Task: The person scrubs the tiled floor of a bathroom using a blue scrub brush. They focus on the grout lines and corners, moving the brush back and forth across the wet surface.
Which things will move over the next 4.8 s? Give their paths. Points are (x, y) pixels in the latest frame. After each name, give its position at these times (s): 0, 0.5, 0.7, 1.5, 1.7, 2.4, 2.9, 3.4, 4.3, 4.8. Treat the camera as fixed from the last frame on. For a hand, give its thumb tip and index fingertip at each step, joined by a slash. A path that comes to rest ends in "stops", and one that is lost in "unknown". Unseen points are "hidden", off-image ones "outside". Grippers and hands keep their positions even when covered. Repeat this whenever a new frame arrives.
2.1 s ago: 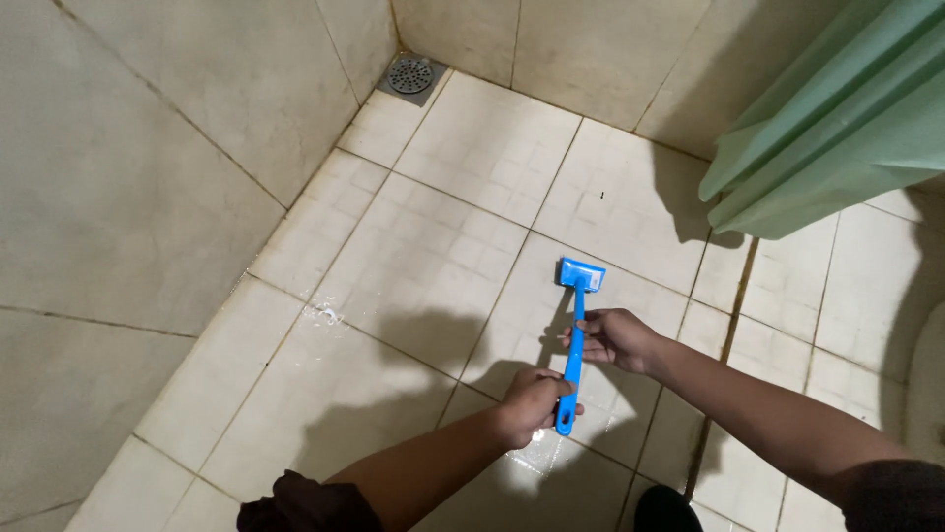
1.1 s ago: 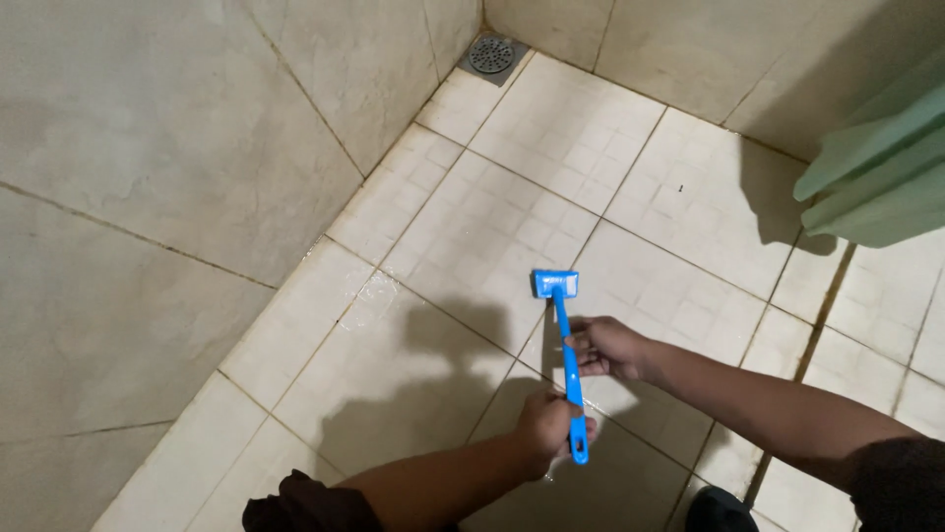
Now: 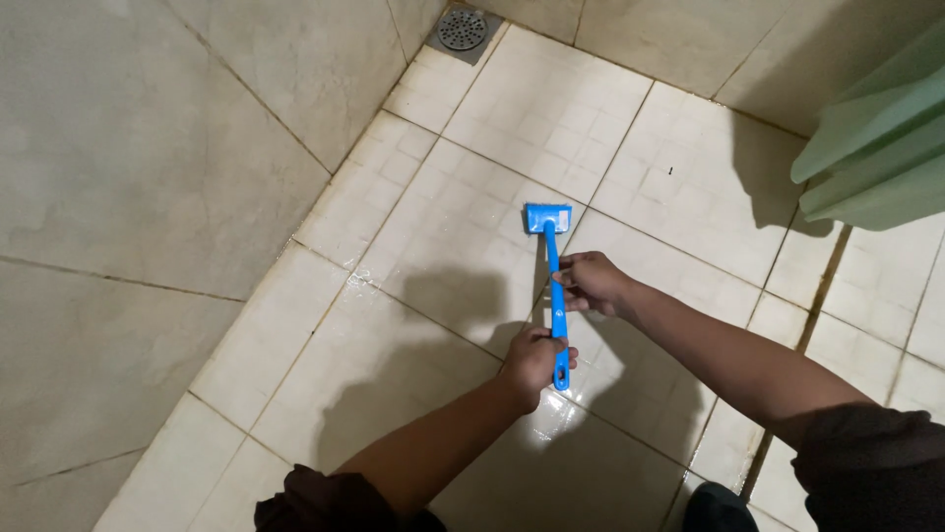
blue scrub brush: (557, 288) (575, 333) (603, 343) (707, 393) (655, 370) (563, 342) (648, 350) (709, 388) (577, 341) (531, 337)
left hand: (563, 342)/(567, 344) (572, 368)/(577, 379) (593, 379)/(597, 390) (681, 424)/(678, 437) (639, 405)/(639, 417) (557, 380)/(565, 392) (629, 386)/(632, 400) (685, 420)/(682, 433) (575, 380)/(582, 393) (540, 377)/(548, 388)
right hand: (557, 277)/(549, 273) (575, 317)/(568, 314) (605, 327)/(605, 328) (716, 379)/(706, 378) (662, 352)/(656, 355) (562, 324)/(558, 327) (656, 339)/(646, 337) (720, 372)/(708, 367) (577, 318)/(569, 315) (527, 317)/(517, 312)

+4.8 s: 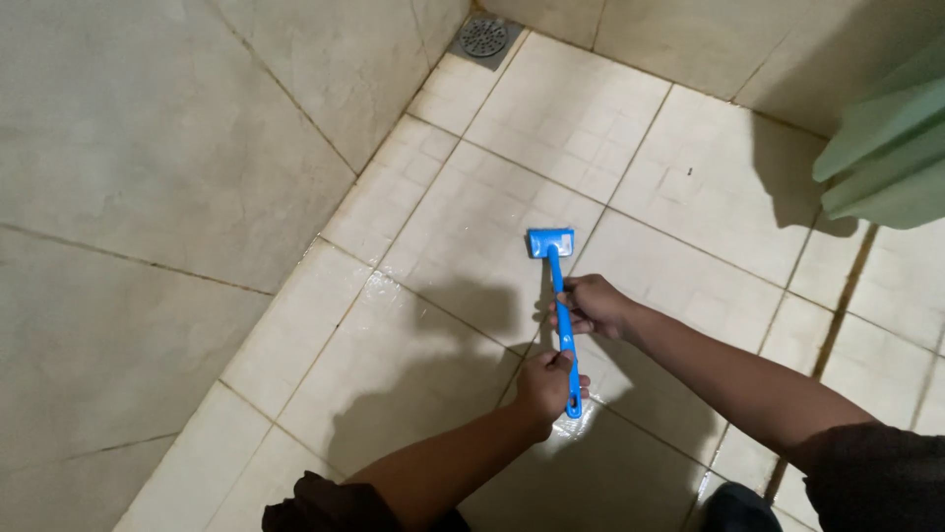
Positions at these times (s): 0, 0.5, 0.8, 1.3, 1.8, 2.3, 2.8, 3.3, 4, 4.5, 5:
blue scrub brush: (564, 315) (542, 314) (580, 308) (663, 326) (679, 336) (646, 326) (566, 320) (568, 320) (711, 340) (693, 328) (617, 334)
left hand: (571, 352)/(577, 365) (550, 349)/(561, 359) (584, 341)/(591, 354) (651, 359)/(651, 372) (661, 386)/(664, 386) (636, 383)/(641, 378) (576, 370)/(584, 370) (565, 370)/(574, 377) (683, 384)/(689, 390) (668, 371)/(676, 382) (614, 382)/(622, 388)
right hand: (562, 295)/(552, 292) (535, 291)/(527, 289) (576, 286)/(566, 286) (671, 305)/(659, 306) (688, 314)/(673, 311) (653, 302)/(640, 302) (565, 296)/(553, 295) (574, 306)/(559, 299) (726, 327)/(711, 319) (708, 312)/(693, 304) (623, 314)/(611, 300)

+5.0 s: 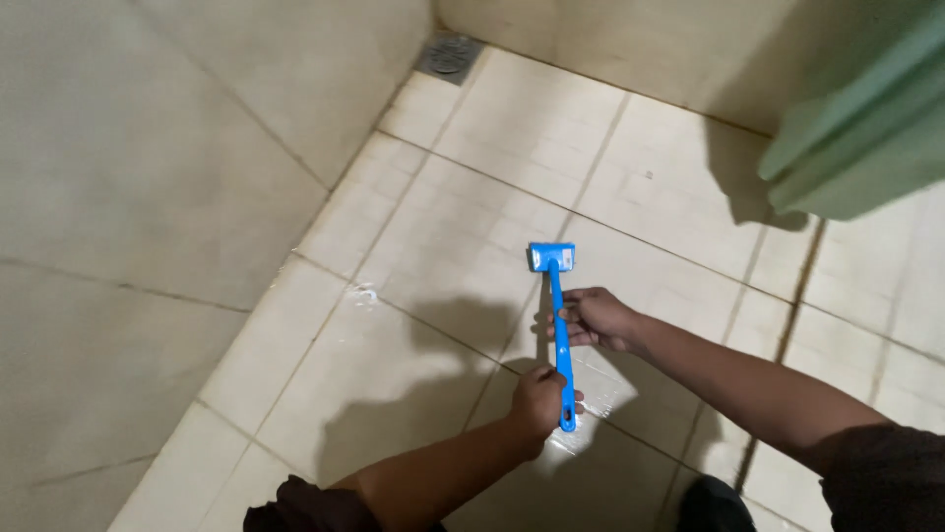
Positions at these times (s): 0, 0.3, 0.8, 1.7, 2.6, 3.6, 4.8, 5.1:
blue scrub brush: (561, 330) (516, 325) (555, 306) (630, 299) (652, 239) (717, 367) (746, 322) (724, 390)
left hand: (563, 376)/(571, 381) (527, 371)/(538, 373) (556, 353)/(566, 357) (625, 335)/(628, 347) (640, 287)/(646, 286) (695, 404)/(697, 407) (722, 365)/(722, 371) (702, 434)/(707, 438)
right hand: (564, 309)/(554, 298) (515, 308)/(504, 299) (560, 292)/(549, 282) (643, 279)/(628, 277) (663, 229)/(658, 221) (727, 366)/(727, 361) (763, 309)/(755, 302) (744, 370)/(728, 364)

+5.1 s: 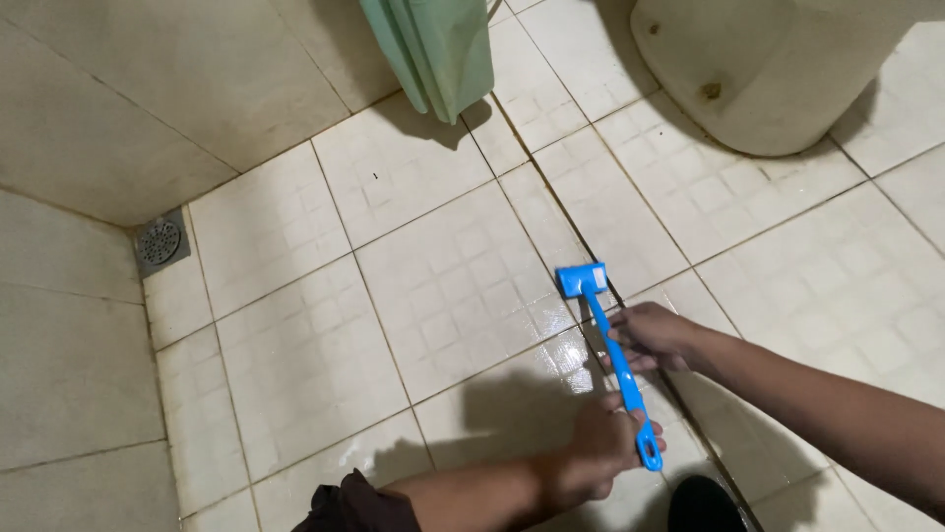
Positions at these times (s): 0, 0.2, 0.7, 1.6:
blue scrub brush: (616, 355) (622, 348) (597, 256) (584, 454)
left hand: (635, 409)/(642, 409) (635, 399)/(641, 405) (617, 300)/(622, 300) (596, 521)/(600, 507)
right hand: (612, 324)/(601, 327) (621, 322)/(611, 321) (594, 238)/(588, 243) (581, 420)/(569, 424)

